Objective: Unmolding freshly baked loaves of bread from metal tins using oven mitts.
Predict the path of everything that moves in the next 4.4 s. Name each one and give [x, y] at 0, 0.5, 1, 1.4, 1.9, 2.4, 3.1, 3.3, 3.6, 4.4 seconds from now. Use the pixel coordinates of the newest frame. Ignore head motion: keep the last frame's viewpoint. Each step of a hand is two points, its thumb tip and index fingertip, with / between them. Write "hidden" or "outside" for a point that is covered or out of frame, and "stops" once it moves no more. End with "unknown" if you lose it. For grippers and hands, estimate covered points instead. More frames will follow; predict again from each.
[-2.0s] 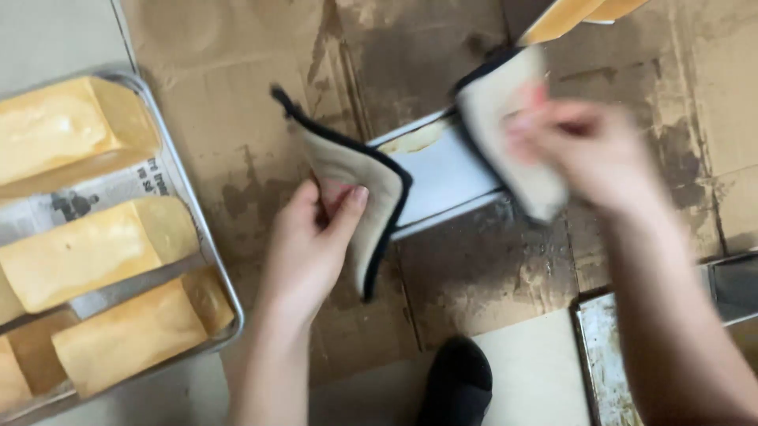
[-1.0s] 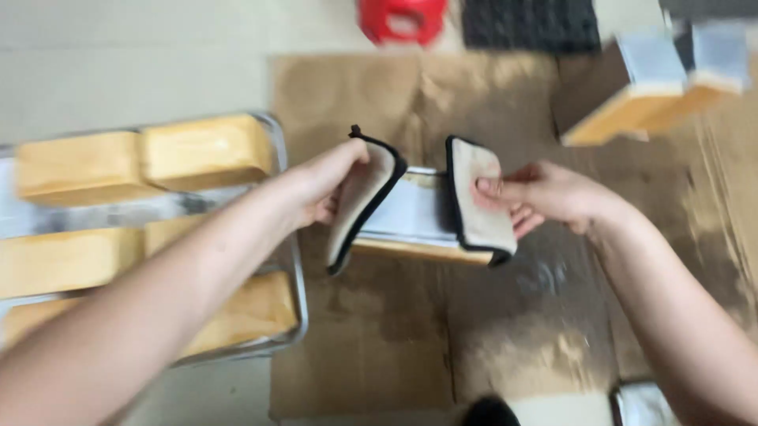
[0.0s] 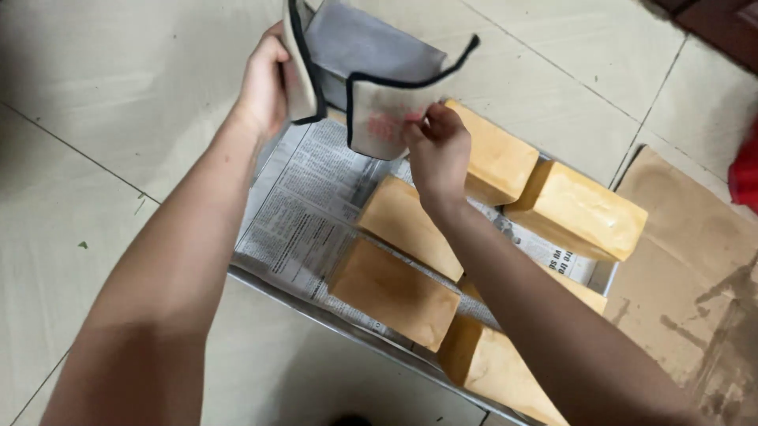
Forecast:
beige pot holder with black trim and loop: [301, 65] [297, 42] [619, 193] [658, 361] [603, 336] outside outside outside [593, 402] [641, 282]
beige pot holder with red print: [397, 109] [416, 78] outside outside outside outside outside outside outside outside
metal loaf tin: [367, 57] [394, 28] [651, 242] outside outside outside hidden hidden hidden hidden
golden bread loaf: [336, 115] [374, 87] stops
golden bread loaf: outside outside outside outside outside outside outside outside outside [710, 345]
left hand: [284, 46]/[304, 15] outside [644, 190]/[595, 182] [691, 360]/[675, 362] [627, 322]/[606, 315] outside/[738, 425] outside outside/[650, 417] [606, 381]/[584, 384] [655, 281]/[635, 269]
right hand: [408, 124]/[413, 117] [445, 89]/[453, 76] outside outside outside outside outside outside unknown

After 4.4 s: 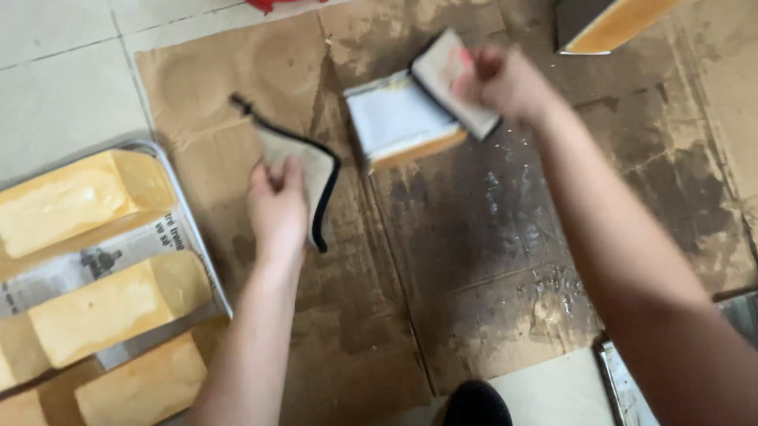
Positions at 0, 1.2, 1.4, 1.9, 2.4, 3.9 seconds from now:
beige pot holder with black trim and loop: [298, 172] [317, 230] [320, 224] [338, 246] [346, 249] outside
beige pot holder with red print: [456, 83] [418, 218] [412, 202] [466, 117] [526, 101] outside
metal loaf tin: [400, 116] [385, 245] [373, 229] [437, 160] [418, 186] outside
golden bread loaf: [417, 150] [383, 283] [363, 270] [391, 248] [422, 222] outside
left hand: [297, 164]/[289, 163] [314, 224]/[308, 234] [315, 209]/[307, 228] [330, 234]/[330, 258] [333, 229]/[330, 257] outside
right hand: [460, 90]/[460, 64] [415, 215]/[431, 217] [414, 204]/[437, 199] [481, 107]/[503, 110] [531, 96]/[537, 93] outside

